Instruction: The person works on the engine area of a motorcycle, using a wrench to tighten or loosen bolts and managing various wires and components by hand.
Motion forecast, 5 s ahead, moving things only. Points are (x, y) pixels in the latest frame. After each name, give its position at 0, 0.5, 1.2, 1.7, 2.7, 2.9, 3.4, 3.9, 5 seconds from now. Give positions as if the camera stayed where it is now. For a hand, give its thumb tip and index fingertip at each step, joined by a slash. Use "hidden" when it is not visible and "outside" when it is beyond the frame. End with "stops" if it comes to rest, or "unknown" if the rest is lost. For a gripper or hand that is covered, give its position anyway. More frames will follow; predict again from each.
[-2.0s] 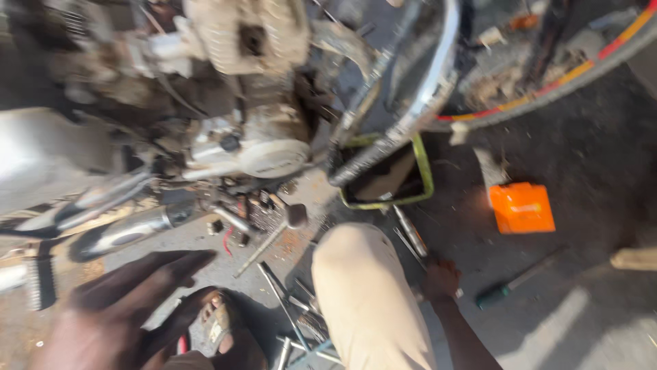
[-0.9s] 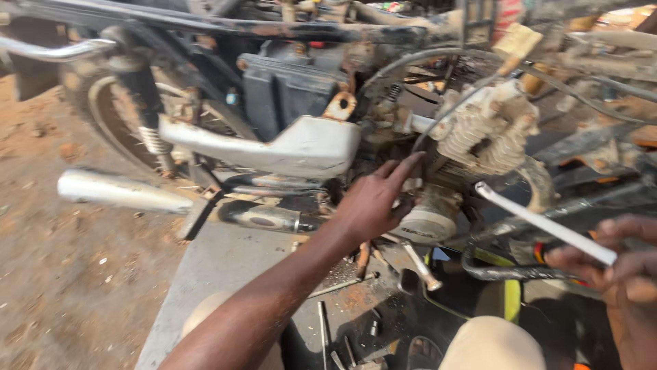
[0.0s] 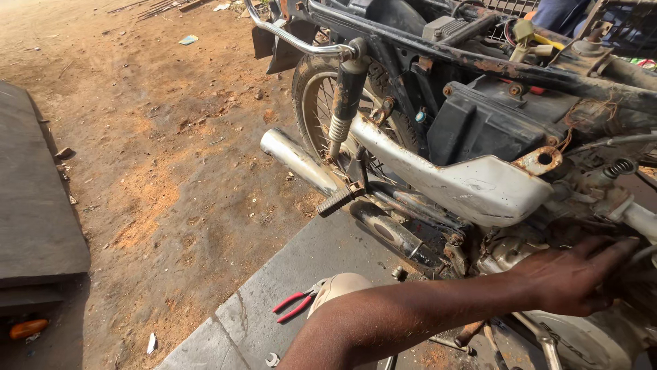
silver double-ended ring wrench: outside outside outside outside outside outside (624, 254) outside outside
left hand: (606, 306)/(629, 238) (616, 316)/(616, 275) (611, 298)/(617, 228) (619, 301)/(623, 230) (621, 305)/(623, 233) (614, 299)/(621, 230) (559, 283)/(571, 256) (593, 266)/(614, 213) (594, 252)/(632, 209)
right hand: (506, 183)/(515, 184) outside outside outside outside outside (588, 262)/(596, 262) outside (654, 259)/(654, 268)

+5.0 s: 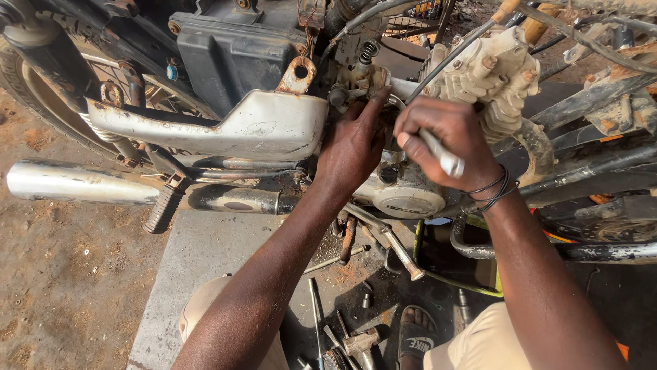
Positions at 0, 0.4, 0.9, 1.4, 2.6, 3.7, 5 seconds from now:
silver double-ended ring wrench: (425, 135) (414, 156) (395, 167) (409, 160) (389, 151) (387, 159) (389, 182)
left hand: (382, 139)/(386, 89) (381, 138)/(387, 90) (376, 148)/(391, 87) (376, 152)/(392, 90) (391, 170)/(381, 174) (372, 184)/(380, 167) (386, 187)/(381, 177)
right hand: (405, 129)/(410, 135) (395, 163)/(397, 154) (395, 150)/(390, 141) (397, 152)/(396, 143) (398, 107)/(400, 90) (393, 103)/(403, 102) (406, 114)/(410, 113)

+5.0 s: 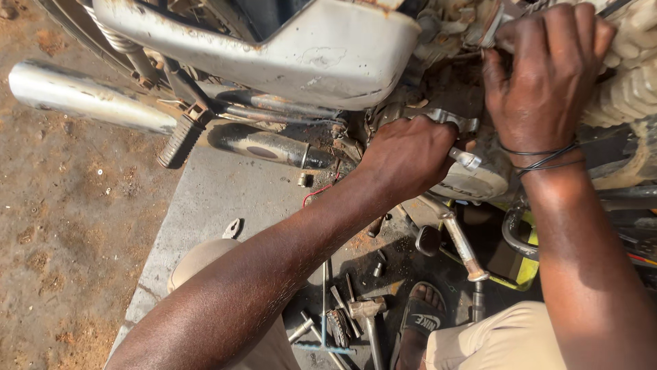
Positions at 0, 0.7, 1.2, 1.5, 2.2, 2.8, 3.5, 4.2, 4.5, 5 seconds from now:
silver double-ended ring wrench: (450, 150) (473, 158) (474, 173) (477, 177) (468, 166) (437, 154) (426, 125) (622, 18) (608, 7) (599, 5)
left hand: (446, 156)/(440, 142) (446, 150)/(442, 153) (450, 167)/(454, 165) (452, 166)/(454, 165) (453, 166)/(444, 160) (433, 164)/(429, 148) (471, 117)/(444, 115) (479, 107)/(471, 54) (506, 154)/(521, 103) (492, 106)/(476, 71)
right hand: (499, 62)/(509, 62) (510, 74)/(512, 64) (510, 64)/(497, 61) (517, 67)/(511, 58) (517, 65)/(521, 67) (508, 61)/(516, 60) (496, 64)/(511, 53) (555, 25)/(535, 26) (563, 12)/(556, 8) (571, 2)/outside

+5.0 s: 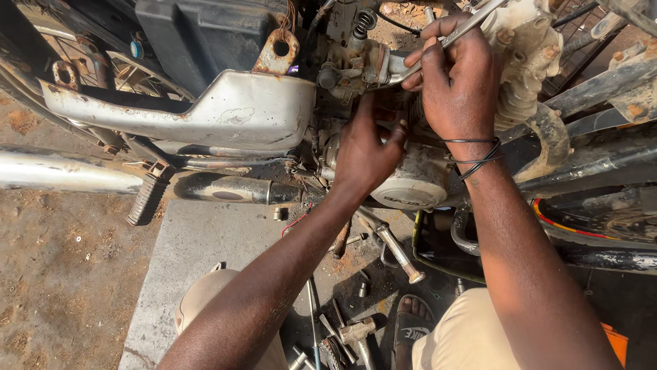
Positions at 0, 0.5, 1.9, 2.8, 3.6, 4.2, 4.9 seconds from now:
silver double-ended ring wrench: (452, 38) (421, 36) (403, 151) (377, 137) (386, 147) (384, 152) (377, 146)
left hand: (402, 126)/(385, 98) (395, 120)/(385, 88) (374, 120)/(368, 103) (372, 167)/(373, 157) (336, 175)/(347, 165) (343, 177)/(349, 171) (335, 171)/(346, 163)
right hand: (431, 39)/(427, 34) (411, 29)/(401, 46) (392, 128)/(385, 116) (388, 135)/(368, 115) (400, 77)/(396, 68) (392, 72)/(400, 74) (395, 75)/(401, 75)

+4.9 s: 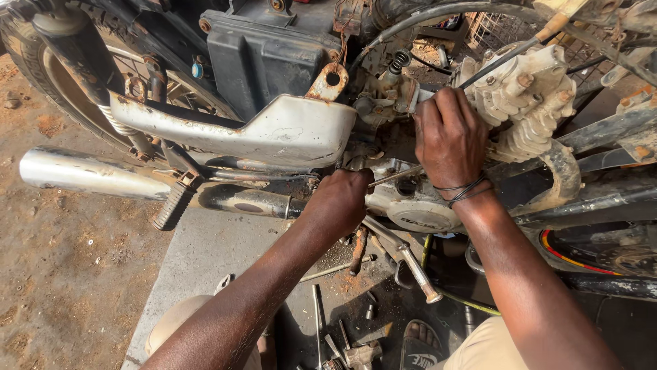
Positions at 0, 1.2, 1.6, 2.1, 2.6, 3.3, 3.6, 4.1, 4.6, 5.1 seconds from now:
silver double-ended ring wrench: (397, 176) (410, 170) (402, 170) (398, 169) (431, 122) (495, 85) (513, 80) (489, 65) (474, 70) (428, 186)
left hand: (356, 195)/(366, 189) (373, 195)/(379, 187) (368, 194)/(376, 184) (366, 191)/(372, 187) (410, 157)/(384, 130) (456, 203)/(454, 153) (438, 207)/(440, 164) (444, 165)/(418, 120) (440, 163)/(417, 122) (414, 181)/(405, 133)
right hand: (419, 113)/(424, 113) (432, 125)/(435, 119) (435, 116)/(436, 125) (422, 142)/(420, 130) (428, 150)/(426, 141) (458, 92)/(446, 96) (473, 86)/(462, 95) (476, 61)/(464, 63) (455, 71)/(443, 87) (408, 161)/(420, 161)

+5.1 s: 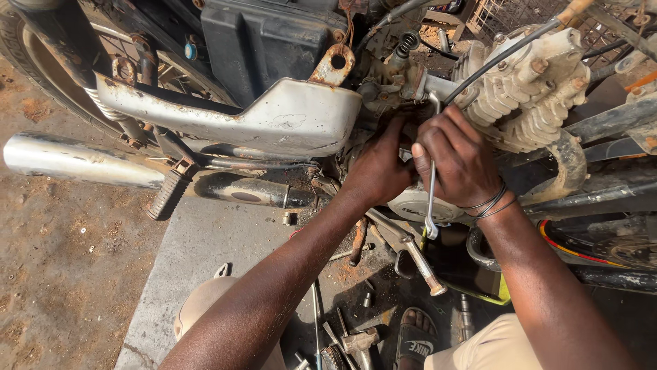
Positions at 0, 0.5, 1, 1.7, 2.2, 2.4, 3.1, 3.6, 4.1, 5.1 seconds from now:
silver double-ended ring wrench: (432, 170) (535, 77) (475, 54) (461, 175) (512, 113) (521, 94) (427, 162) (424, 162) (426, 165) (433, 181)
left hand: (415, 164)/(406, 114) (432, 158)/(414, 100) (436, 158)/(413, 98) (404, 172)/(396, 119) (411, 166)/(404, 117) (409, 167)/(403, 117) (388, 160)/(392, 122) (393, 155)/(392, 122) (389, 158)/(389, 121) (403, 164)/(436, 129)
right hand: (412, 143)/(425, 143) (496, 64)/(486, 79) (476, 50)/(461, 57) (424, 140)/(437, 150) (477, 73)/(478, 82) (476, 67)/(476, 78) (411, 186)/(416, 177) (400, 176)/(410, 168) (401, 177)/(411, 170) (408, 163)/(419, 173)

